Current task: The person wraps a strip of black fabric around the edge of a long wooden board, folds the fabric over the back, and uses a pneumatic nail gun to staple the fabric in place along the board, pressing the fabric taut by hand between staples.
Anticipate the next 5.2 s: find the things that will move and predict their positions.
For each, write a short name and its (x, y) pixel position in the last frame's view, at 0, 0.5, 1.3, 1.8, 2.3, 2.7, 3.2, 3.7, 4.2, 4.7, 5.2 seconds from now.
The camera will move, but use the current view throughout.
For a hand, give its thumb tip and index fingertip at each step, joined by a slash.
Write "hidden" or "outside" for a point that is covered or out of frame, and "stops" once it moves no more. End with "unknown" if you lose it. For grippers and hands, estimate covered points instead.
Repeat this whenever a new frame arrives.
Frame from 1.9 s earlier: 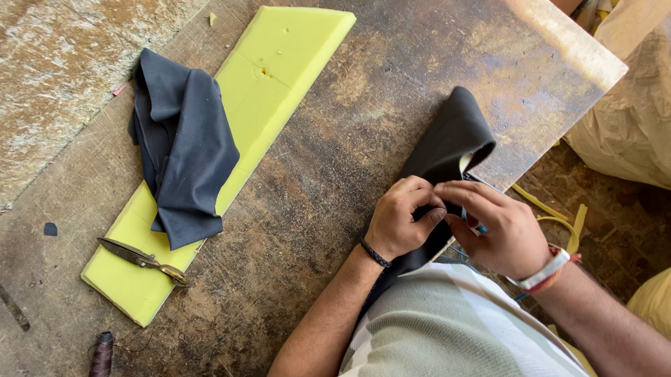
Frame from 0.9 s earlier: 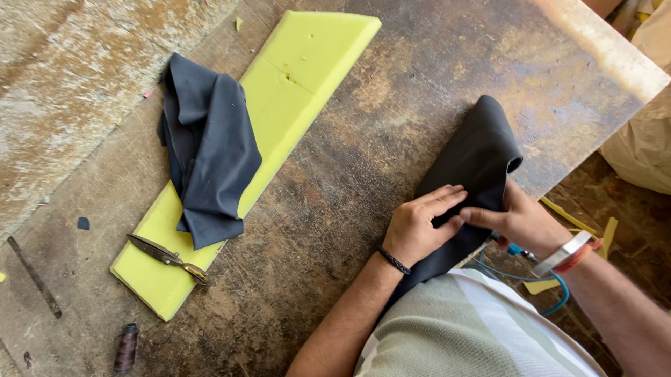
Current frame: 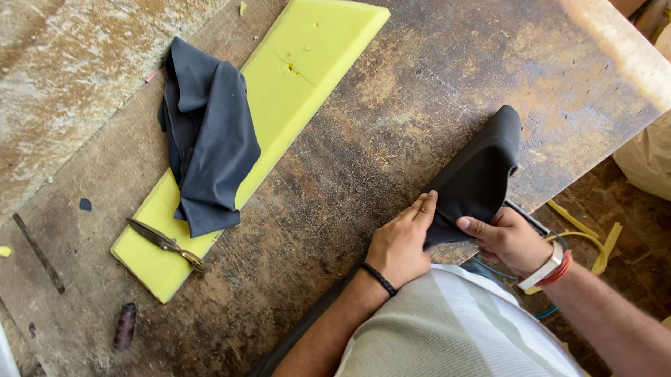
long wooden board covered in black fabric: (446, 222) (434, 220) (381, 240) (380, 240) (381, 243) (378, 247) (344, 265) (303, 297) (310, 283) (316, 287) (318, 284)
blue pneumatic nail gun: (524, 222) (524, 222) (524, 222) (494, 215) (468, 219) (459, 213) (510, 182) (535, 144) (538, 153) stops
left hand: (422, 244)/(430, 188) (419, 234)/(423, 183) (409, 178)/(392, 163) (407, 181)/(388, 163) (386, 176)/(383, 161) (382, 179)/(382, 165) (368, 218)/(352, 195) (354, 232)/(348, 220) (413, 195)/(404, 175) (431, 200)/(423, 186) (427, 210)/(423, 186)
right hand: (464, 220)/(476, 239) (453, 218)/(447, 221) (422, 215)/(421, 210) (469, 224)/(491, 193) (443, 225)/(446, 219) (440, 226)/(446, 223) (485, 202)/(493, 186) (509, 156)/(522, 129) (458, 186)/(449, 199) (449, 192)/(451, 190) (444, 200)/(455, 202)

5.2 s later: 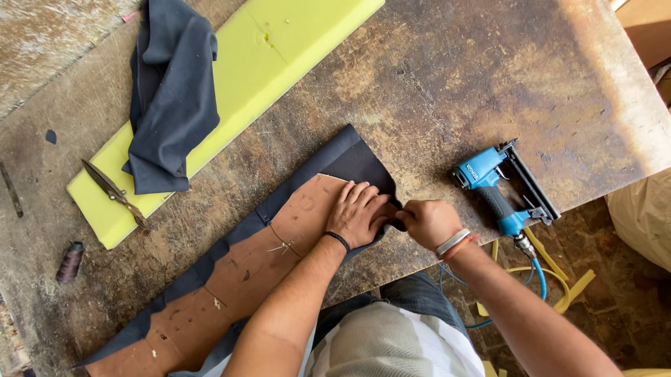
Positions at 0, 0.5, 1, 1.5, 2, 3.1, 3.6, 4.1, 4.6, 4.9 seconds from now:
long wooden board covered in black fabric: (250, 267) (246, 268) (249, 267) (249, 269) (249, 266) (243, 278) (242, 279) (242, 279) (243, 278) (232, 285)
blue pneumatic nail gun: (503, 188) (503, 188) (503, 188) (475, 183) (408, 232) (473, 194) (472, 209) stops
left hand: (382, 218)/(384, 193) (379, 207)/(378, 188) (388, 209)/(375, 173) (384, 207)/(371, 172) (384, 206)/(372, 171) (385, 245)/(401, 223) (281, 269)/(280, 262) (234, 320)/(223, 315) (208, 350)/(178, 350) (173, 369)/outside
right hand: (398, 213)/(409, 217) (381, 220)/(386, 216) (405, 223)/(412, 214) (464, 207)/(494, 181) (406, 252)/(421, 253) (442, 209)/(470, 178) (342, 230)/(338, 220) (287, 287)/(284, 277) (242, 316)/(239, 306) (257, 329)/(239, 300)

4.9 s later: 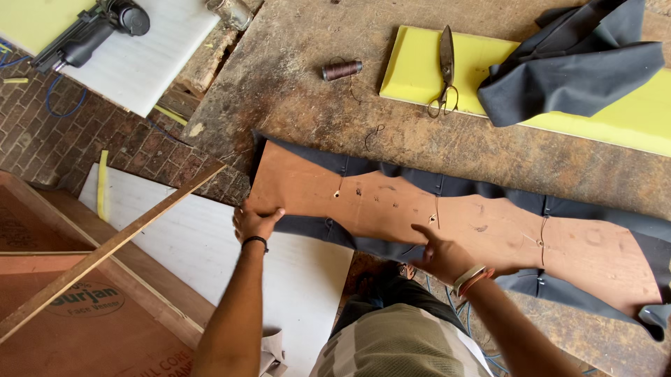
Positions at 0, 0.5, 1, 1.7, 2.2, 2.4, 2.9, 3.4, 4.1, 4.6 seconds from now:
long wooden board covered in black fabric: (456, 220) (587, 217) (586, 222) outside outside outside outside outside outside outside
left hand: (284, 212)/(251, 198) (363, 227)/(352, 222) (397, 179)/(398, 151) (481, 201)/(485, 169) (518, 229)/(546, 203) (499, 224)/(525, 222) (522, 250)/(520, 258) (594, 206)/(604, 203) (504, 232)/(528, 199) (496, 230)/(526, 196)
right hand: (413, 265)/(414, 230) (544, 263)/(549, 239) (454, 261)/(463, 266) (555, 241)/(582, 239) (502, 256)/(561, 224) (493, 249)/(560, 234) (566, 256)/(544, 247) (569, 247)/(563, 238) (556, 238)/(564, 242) outside

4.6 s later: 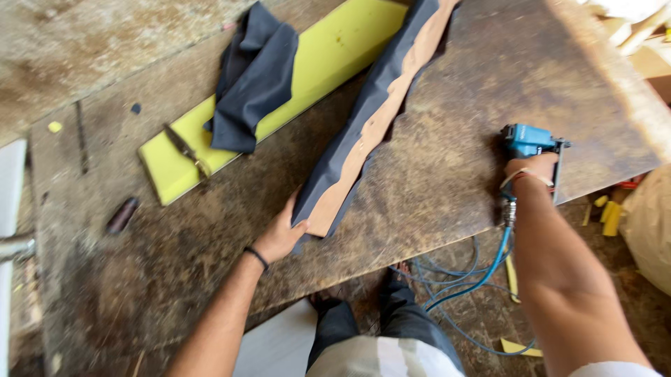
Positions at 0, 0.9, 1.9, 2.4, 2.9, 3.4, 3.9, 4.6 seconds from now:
long wooden board covered in black fabric: (386, 94) (384, 102) (407, 91) (377, 165) (308, 171) (297, 214) (301, 217) (317, 204)
blue pneumatic nail gun: (533, 155) (348, 227) (450, 185) stops
left hand: (308, 223)/(301, 183) (316, 223)/(304, 179) (320, 241)/(316, 201) (300, 210)/(277, 203) (282, 169)/(283, 165) (296, 203)/(296, 169) (324, 211)/(321, 168) (359, 172)/(367, 127)
right hand: (506, 161)/(541, 155) (353, 248)/(360, 238) (404, 110)/(391, 102) (332, 133)/(337, 95) (313, 38)/(320, 35) (325, 207)/(329, 200) (394, 88)/(403, 96) (422, 93)/(413, 105)

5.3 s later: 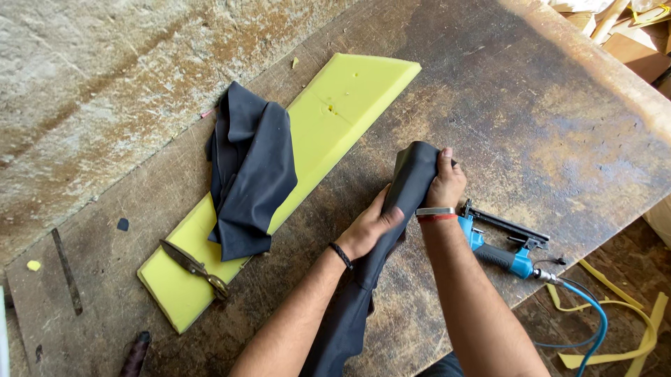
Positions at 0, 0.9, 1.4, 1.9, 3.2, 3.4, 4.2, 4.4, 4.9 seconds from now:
long wooden board covered in black fabric: (356, 293) (342, 287) (334, 304) (337, 303) (357, 312) (359, 310) (331, 318) (330, 312) (329, 310)
blue pneumatic nail gun: (498, 243) (498, 243) (489, 241) (452, 219) (468, 221) (468, 221) (468, 221) (463, 218) (422, 200)
left hand: (400, 215)/(393, 182) (384, 163)/(374, 147) (381, 150)/(374, 142) (389, 152)/(375, 137) (375, 223)/(370, 196) (407, 211)/(388, 170) (360, 216)/(354, 166) (354, 215)/(347, 164) (353, 214)/(345, 164)
right hand: (452, 145)/(438, 153) (401, 129)/(391, 135) (448, 254)/(475, 229) (436, 221)/(439, 216) (411, 185)/(397, 189) (415, 188)/(401, 191) (385, 196)/(390, 201) (430, 233)/(458, 202) (412, 207)/(414, 196)

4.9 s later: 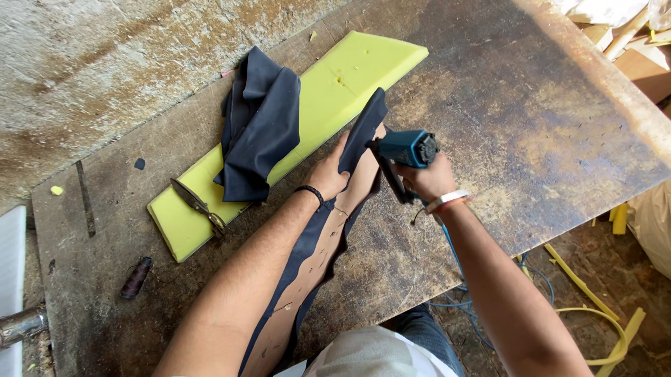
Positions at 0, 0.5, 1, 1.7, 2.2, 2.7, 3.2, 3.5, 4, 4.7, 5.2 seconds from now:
long wooden board covered in black fabric: (311, 257) (307, 259) (307, 259) (346, 234) (395, 203) (385, 198) (365, 220) (366, 217) (370, 216) (370, 214) (393, 216)
blue pneumatic nail gun: (404, 159) (382, 179) (368, 209) (463, 215) (463, 215) (463, 215) (457, 209) (451, 184) (439, 168) (467, 204) (477, 211)
left hand: (346, 176)/(343, 128) (344, 176)/(341, 130) (346, 157)/(345, 131) (368, 201)/(356, 169) (401, 159)/(406, 142) (411, 167)/(398, 137) (386, 175)/(386, 125) (382, 175)/(384, 127) (378, 176)/(383, 126) (376, 217)/(366, 170) (385, 206)/(386, 184)
right hand: (397, 171)/(401, 163) (377, 193)/(397, 196) (364, 221)/(383, 225) (397, 185)/(390, 194) (436, 155)/(423, 159) (425, 146)/(413, 150) (417, 229)/(448, 198) (441, 202)/(453, 187) (429, 181)/(439, 174) (441, 213)/(459, 190) (427, 182)/(413, 188)

